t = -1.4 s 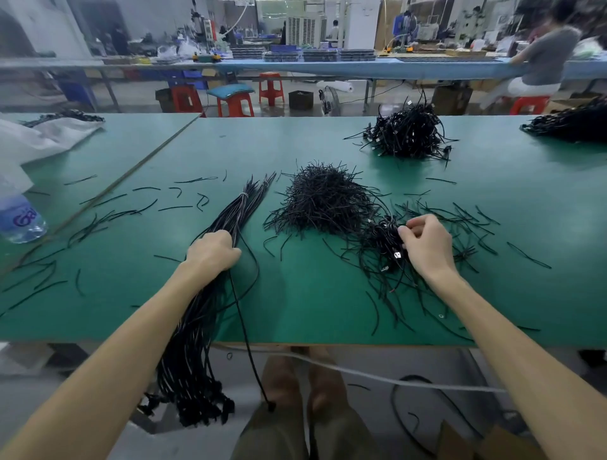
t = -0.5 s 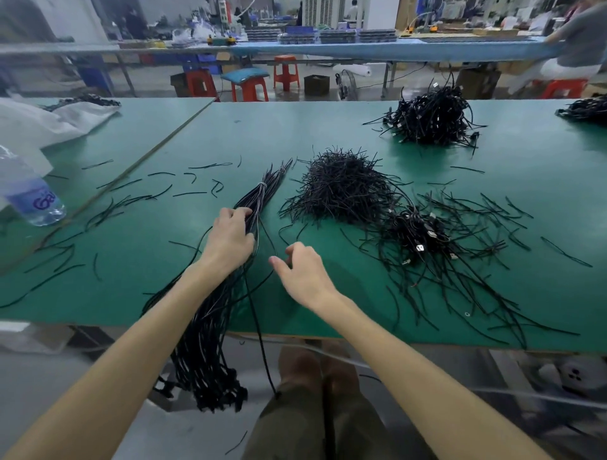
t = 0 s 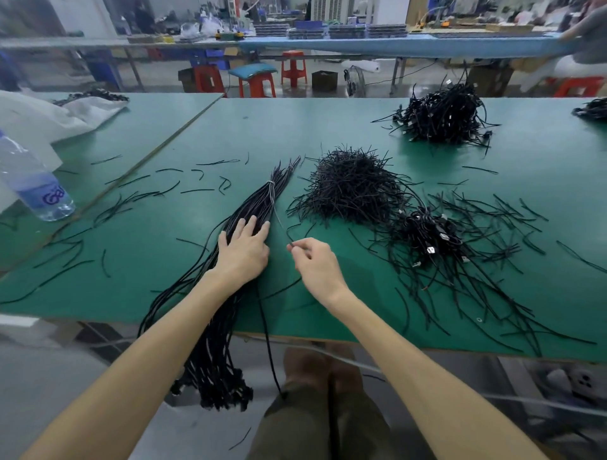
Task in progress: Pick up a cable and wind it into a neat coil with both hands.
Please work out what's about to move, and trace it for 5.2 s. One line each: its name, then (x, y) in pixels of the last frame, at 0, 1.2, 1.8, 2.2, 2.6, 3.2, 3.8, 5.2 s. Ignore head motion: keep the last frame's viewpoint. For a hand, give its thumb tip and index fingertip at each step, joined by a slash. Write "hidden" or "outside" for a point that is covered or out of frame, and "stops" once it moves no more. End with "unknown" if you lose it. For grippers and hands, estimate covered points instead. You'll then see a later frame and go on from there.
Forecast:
black USB cable: (289, 243) (297, 260) (298, 261) (299, 259) (331, 228) (330, 228) (326, 227) (313, 231)
bundle of long black cables: (216, 299) (230, 278) (233, 271) (231, 267) (228, 268) (232, 259) stops
left hand: (261, 242)/(265, 218) (286, 206)/(288, 190) (274, 195)/(275, 180) (253, 192)/(252, 178) (258, 195)/(254, 182) (324, 236)/(302, 244) (319, 225)/(320, 243) (270, 193)/(292, 200)
right hand: (296, 248)/(289, 248) (303, 268)/(293, 266) (304, 271)/(293, 265) (306, 269)/(294, 269) (343, 239)/(327, 240) (349, 236)/(333, 235) (356, 226)/(334, 230) (342, 237)/(329, 243)

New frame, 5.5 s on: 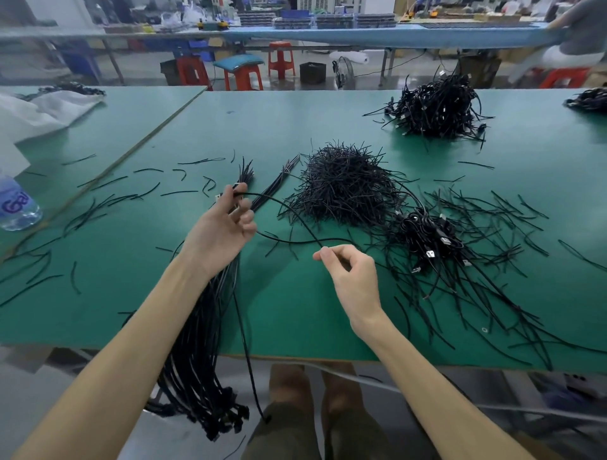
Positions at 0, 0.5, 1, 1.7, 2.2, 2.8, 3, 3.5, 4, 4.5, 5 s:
black USB cable: (302, 223) (283, 248) (302, 250) (290, 253) (319, 251) (297, 241) (279, 240) (304, 263) (297, 248) (292, 253) (288, 246)
left hand: (233, 189)/(246, 191) (240, 175)/(233, 198) (300, 241)/(303, 272) (279, 243)/(282, 265) (317, 263)/(326, 269) (293, 215)/(319, 217) (257, 198)/(262, 192) (296, 264)/(287, 272) (289, 252)/(287, 257) (298, 241)/(314, 245) (285, 222)/(310, 221)
right hand: (324, 249)/(316, 258) (311, 245)/(322, 281) (325, 241)/(338, 275) (339, 238)/(355, 272) (339, 237)/(329, 262) (310, 249)/(311, 281) (302, 251)/(311, 284) (310, 259)/(308, 276) (314, 253)/(307, 256) (308, 258)/(301, 250) (301, 256)/(301, 261)

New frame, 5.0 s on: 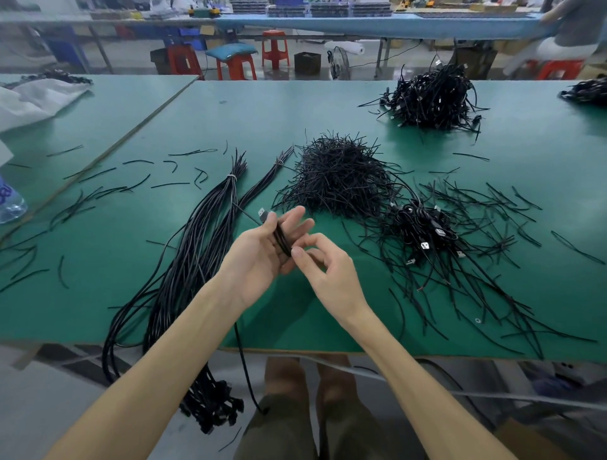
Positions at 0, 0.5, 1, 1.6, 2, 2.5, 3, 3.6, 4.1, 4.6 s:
black USB cable: (281, 239) (291, 249) (289, 266) (286, 248) (276, 246) (266, 244) (279, 241) (290, 248) (299, 245) (291, 253)
left hand: (277, 214)/(303, 213) (297, 256)/(282, 283) (282, 273)/(271, 279) (288, 257)/(301, 241) (274, 226)/(295, 223) (249, 213)/(259, 234) (259, 213)/(273, 234) (273, 221)/(285, 240) (298, 237)/(314, 235) (290, 252)/(271, 239)
right hand: (294, 249)/(294, 254) (285, 266)/(283, 277) (292, 256)/(285, 264) (304, 247)/(296, 256) (287, 255)/(288, 279) (279, 261)/(288, 281) (293, 261)/(289, 247) (277, 280)/(286, 241) (286, 258)/(291, 243) (291, 264)/(288, 257)

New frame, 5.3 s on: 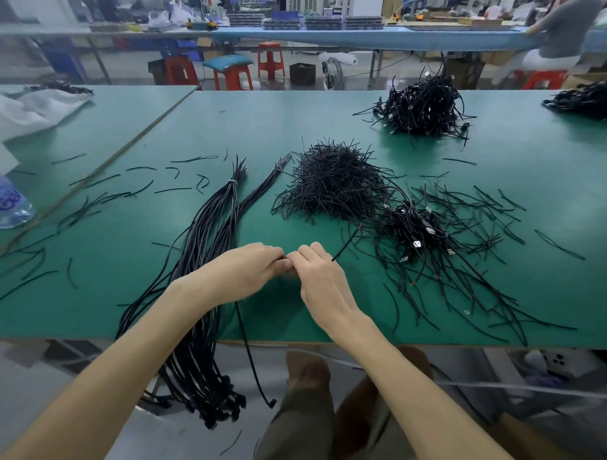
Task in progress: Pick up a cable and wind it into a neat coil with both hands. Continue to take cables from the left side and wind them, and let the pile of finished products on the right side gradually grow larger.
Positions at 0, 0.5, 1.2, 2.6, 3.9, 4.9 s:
black USB cable: (287, 263) (274, 220) (291, 217) (322, 228) (323, 240) (332, 235)
black twist tie: hidden hidden (345, 244) (320, 240) (316, 246) (324, 237)
left hand: (288, 260)/(275, 271) (272, 214)/(273, 236) (289, 211)/(287, 234) (316, 222)/(303, 247) (313, 221)/(302, 255) (319, 237)/(317, 239)
right hand: (307, 270)/(294, 269) (309, 257)/(305, 217) (356, 253)/(356, 240) (322, 238)/(329, 240) (313, 251)/(319, 253) (330, 242)/(333, 248)

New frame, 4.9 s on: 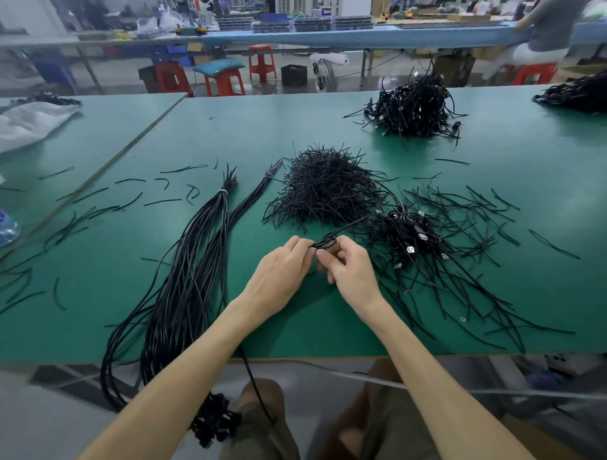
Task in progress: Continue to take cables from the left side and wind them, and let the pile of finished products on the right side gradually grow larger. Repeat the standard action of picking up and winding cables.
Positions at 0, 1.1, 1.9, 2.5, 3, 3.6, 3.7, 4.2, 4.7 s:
black USB cable: (323, 245) (330, 241) (336, 245) (335, 239) (328, 240) (371, 195) (385, 188) (405, 147) (399, 223)
black twist tie: (315, 248) (324, 244) (336, 245) (335, 243) (328, 240) hidden hidden hidden hidden
left hand: (310, 248)/(308, 249) (330, 248)/(320, 243) (322, 234)/(340, 231) (334, 239)/(316, 250) (322, 236)/(313, 255) (239, 228)/(219, 234) (233, 244)/(209, 242) (212, 239)/(208, 246) (225, 223)/(226, 237)
right hand: (321, 252)/(325, 259) (336, 259)/(323, 251) (345, 252)/(348, 256) (342, 257)/(339, 258) (323, 246)/(329, 242) (368, 202)/(380, 185) (382, 195)/(395, 179) (402, 153)/(411, 136) (365, 224)/(365, 208)

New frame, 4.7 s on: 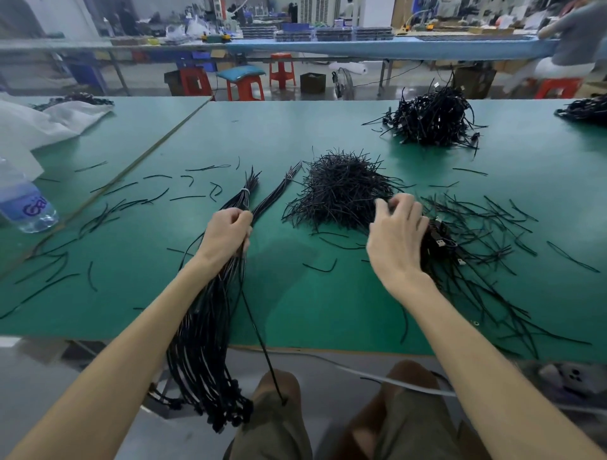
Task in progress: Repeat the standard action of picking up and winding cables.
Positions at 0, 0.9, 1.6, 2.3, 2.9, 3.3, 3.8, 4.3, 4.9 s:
black USB cable: (415, 226) (427, 234) stops
black USB cable: (243, 254) (321, 209) (315, 237) (305, 271) (287, 274) (300, 253) (285, 249) (289, 258) (294, 258)
left hand: (247, 218)/(248, 231) (281, 214)/(290, 217) (294, 234)/(301, 238) (304, 278)/(303, 284) (282, 292)/(272, 318) (296, 242)/(299, 265) (255, 210)/(270, 215) (245, 195)/(269, 217) (289, 187)/(307, 218)
right hand: (382, 226)/(383, 210) (357, 226)/(356, 231) (363, 241)/(342, 228) (320, 268)/(315, 242) (318, 272)/(295, 257) (318, 264)/(306, 258) (306, 269)/(302, 268) (305, 268)/(311, 279) (299, 273)/(309, 281)

